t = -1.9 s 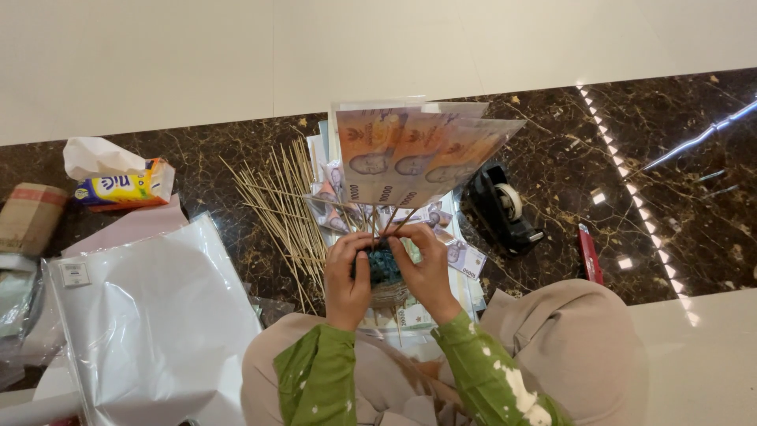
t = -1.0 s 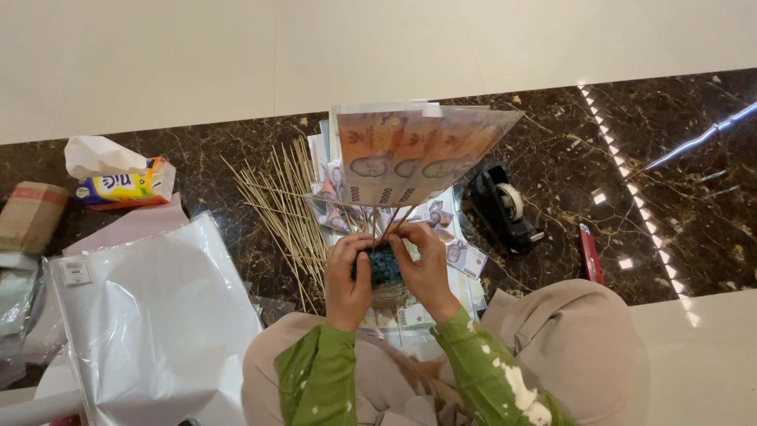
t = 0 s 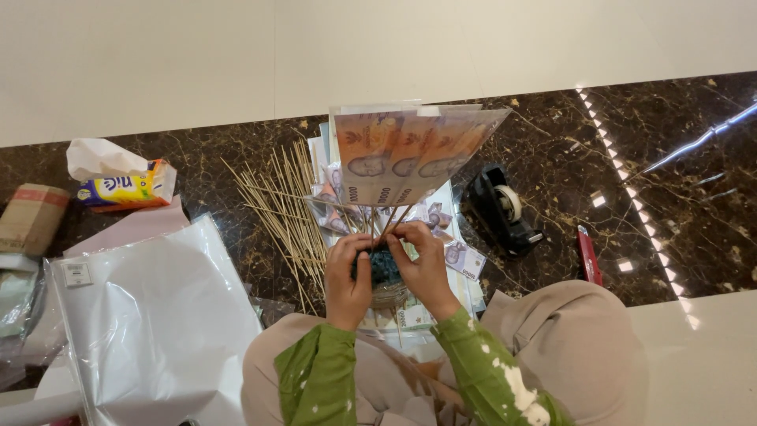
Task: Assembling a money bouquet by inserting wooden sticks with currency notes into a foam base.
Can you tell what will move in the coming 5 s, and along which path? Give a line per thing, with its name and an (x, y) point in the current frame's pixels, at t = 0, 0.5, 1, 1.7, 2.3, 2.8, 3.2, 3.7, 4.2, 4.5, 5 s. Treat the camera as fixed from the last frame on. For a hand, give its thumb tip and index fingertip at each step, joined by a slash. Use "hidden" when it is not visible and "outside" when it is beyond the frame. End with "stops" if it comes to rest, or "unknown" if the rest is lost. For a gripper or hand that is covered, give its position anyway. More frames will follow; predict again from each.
blue foam block wrapped in cardboard (bouquet base): (386, 276) (384, 273) (354, 281) (339, 288) (336, 300) (338, 298) (339, 298) (340, 297) (342, 297) stops
sleeved 10000 banknote on a wooden stick: (446, 156) (450, 161) (376, 150) (289, 153) (226, 174) (249, 165) (254, 165) (257, 164) (264, 165) (270, 162) (288, 160)
sleeved 10000 banknote on a wooden stick: hidden hidden (405, 191) (405, 191) (414, 193) (418, 195) (468, 171) (439, 186) (433, 173) (440, 167) (455, 148)
left hand: (362, 250)/(377, 247) (356, 248)/(374, 241) (302, 259)/(325, 234) (251, 268)/(291, 239) (232, 273)/(276, 247) (240, 269)/(284, 244) (241, 268)/(285, 243) (242, 268)/(286, 243) (244, 267)/(287, 242) (246, 267)/(289, 242) (254, 266)/(298, 240)
right hand: (389, 237)/(386, 234) (395, 233)/(387, 221) (440, 256)/(441, 250) (403, 270)/(407, 263) (428, 261)/(430, 263) (437, 262)/(442, 261) (444, 245)/(440, 240) (437, 250)/(435, 245) (444, 246)/(443, 239) (449, 245)/(444, 236) (450, 242)/(445, 233)

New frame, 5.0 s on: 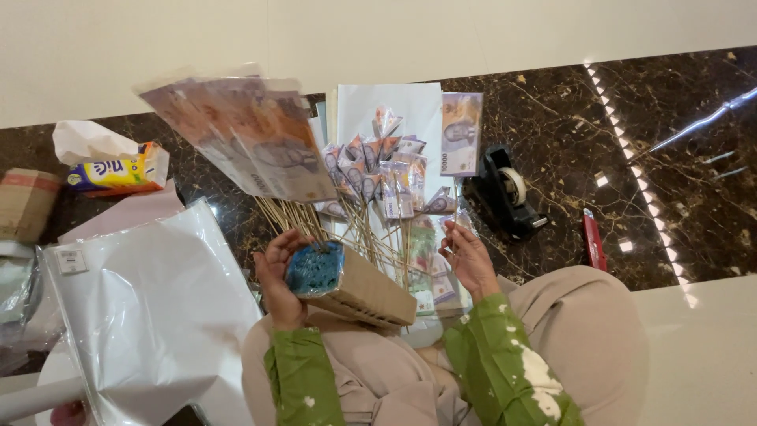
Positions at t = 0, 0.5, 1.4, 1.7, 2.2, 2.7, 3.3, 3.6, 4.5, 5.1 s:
blue foam block wrapped in cardboard (bouquet base): (348, 283) (372, 270) (381, 272) (382, 273) (381, 274) (382, 274) stops
sleeved 10000 banknote on a wooden stick: (287, 147) (399, 134) (459, 148) (460, 148) (456, 147) (457, 148) (457, 151) (456, 151) (476, 154) (477, 155)
sleeved 10000 banknote on a wooden stick: (460, 134) (653, 156) (590, 114) (592, 116) (579, 117) (565, 119) (561, 123) (562, 124) (544, 138) (558, 136)
left hand: (255, 256)/(299, 229) (313, 249)/(346, 227) (333, 258)/(372, 230) (333, 258)/(371, 232) (333, 260)/(371, 233) (335, 259)/(373, 232) (334, 258)/(372, 232) (335, 258)/(372, 231) (343, 255)/(382, 238) (344, 257)/(380, 237)
right hand: (454, 231)/(449, 222) (458, 224)/(451, 221) (419, 222)/(412, 224) (422, 223)/(415, 223) (419, 222)/(411, 224) (415, 222)/(407, 225) (415, 225)/(408, 226) (415, 225)/(408, 225) (411, 234)/(406, 238) (413, 232)/(409, 238)

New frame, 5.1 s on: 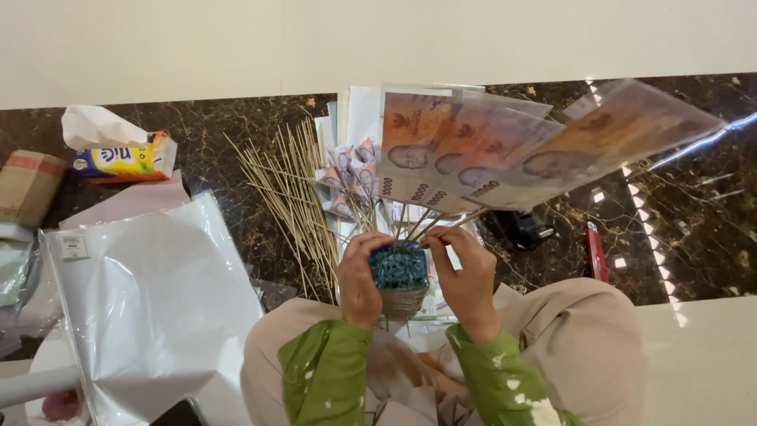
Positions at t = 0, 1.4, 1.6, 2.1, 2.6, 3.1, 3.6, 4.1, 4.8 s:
sleeved 10000 banknote on a wooden stick: (588, 149) (591, 217) (595, 199) (583, 194) (559, 224) (555, 184) (547, 181) (550, 181) (533, 174)

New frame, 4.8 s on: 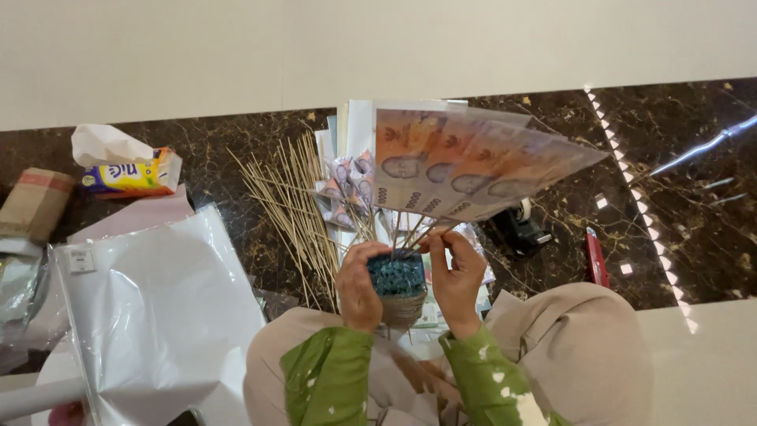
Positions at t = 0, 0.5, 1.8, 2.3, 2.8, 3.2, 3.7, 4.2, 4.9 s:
blue foam block wrapped in cardboard (bouquet base): (397, 286) (395, 287) (395, 285) (396, 287) (396, 285) (370, 280) (355, 286) (342, 284) (337, 286)
sleeved 10000 banknote on a wooden stick: (484, 172) (479, 170) (470, 166) (463, 163) (459, 162) (363, 143) (321, 151) (253, 148) (218, 147)
sleeved 10000 banknote on a wooden stick: (524, 179) (518, 181) (494, 183) (490, 184) (492, 186) (407, 163) (373, 169) (307, 164) (269, 162)
sleeved 10000 banknote on a wooden stick: hidden hidden hidden hidden hidden hidden (413, 192) (413, 192) (445, 155)
left hand: (357, 267)/(390, 252) (352, 265)/(388, 250) (349, 264)/(387, 248) (351, 264)/(388, 248) (348, 263)/(385, 245) (305, 268)/(348, 248) (277, 272)/(327, 254) (241, 278)/(298, 250) (225, 277)/(284, 251)
right hand: (433, 236)/(424, 239) (431, 236)/(423, 233) (420, 238)/(412, 240) (418, 239)/(412, 243) (421, 241)/(417, 233) (452, 241)/(452, 232) (409, 265)/(414, 263) (443, 249)/(451, 241) (434, 238)/(437, 239)

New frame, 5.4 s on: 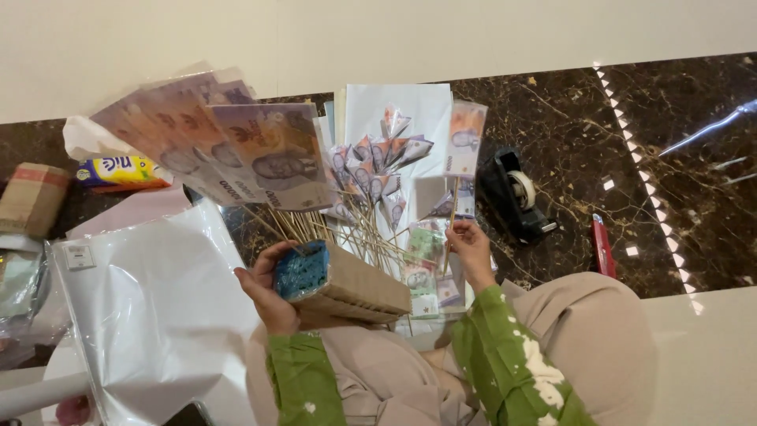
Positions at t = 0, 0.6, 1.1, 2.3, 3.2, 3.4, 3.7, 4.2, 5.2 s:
blue foam block wrapped in cardboard (bouquet base): (339, 283) (360, 276) (373, 275) (380, 277) stops
sleeved 10000 banknote on a wooden stick: (227, 144) (311, 139) (373, 133) (411, 141) (407, 139) (405, 140) (403, 140) (407, 141) (412, 143)
sleeved 10000 banknote on a wooden stick: (276, 157) (366, 154) (419, 149) (449, 160) (446, 157) (444, 157) (442, 157) (447, 159) (450, 162)
sleeved 10000 banknote on a wooden stick: (465, 140) (459, 147) (667, 115) (554, 129) (591, 124) (591, 125) (582, 128) (565, 139) (546, 150)
left hand: (232, 273)/(292, 246) (278, 264)/(325, 241) (311, 259)/(353, 239) (324, 264)/(365, 242) stops
right hand: (445, 230)/(453, 225) (450, 231)/(455, 231) (475, 220)/(485, 217) (409, 230)/(414, 226) (418, 226)/(421, 222) (418, 227)/(421, 222) (414, 227)/(418, 223) (411, 232)/(413, 228) (428, 219)/(428, 225)

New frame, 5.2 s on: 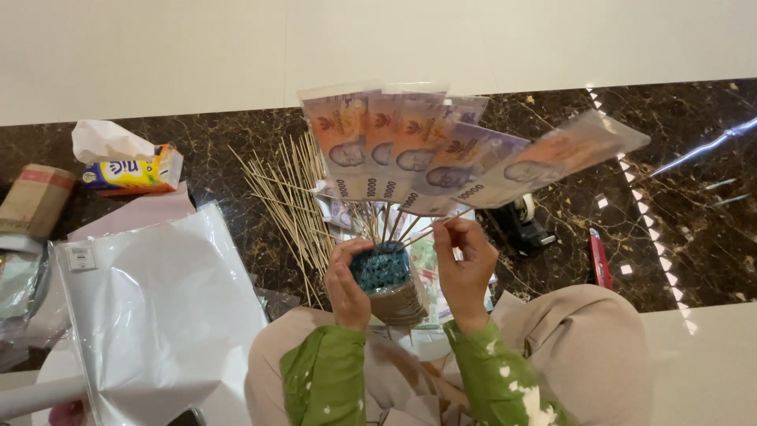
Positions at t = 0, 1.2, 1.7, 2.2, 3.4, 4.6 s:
sleeved 10000 banknote on a wooden stick: (551, 161) (477, 177) (476, 179) (474, 177) (476, 180) (476, 185)
right hand: (436, 223)/(436, 229) (409, 235)/(405, 239) stops

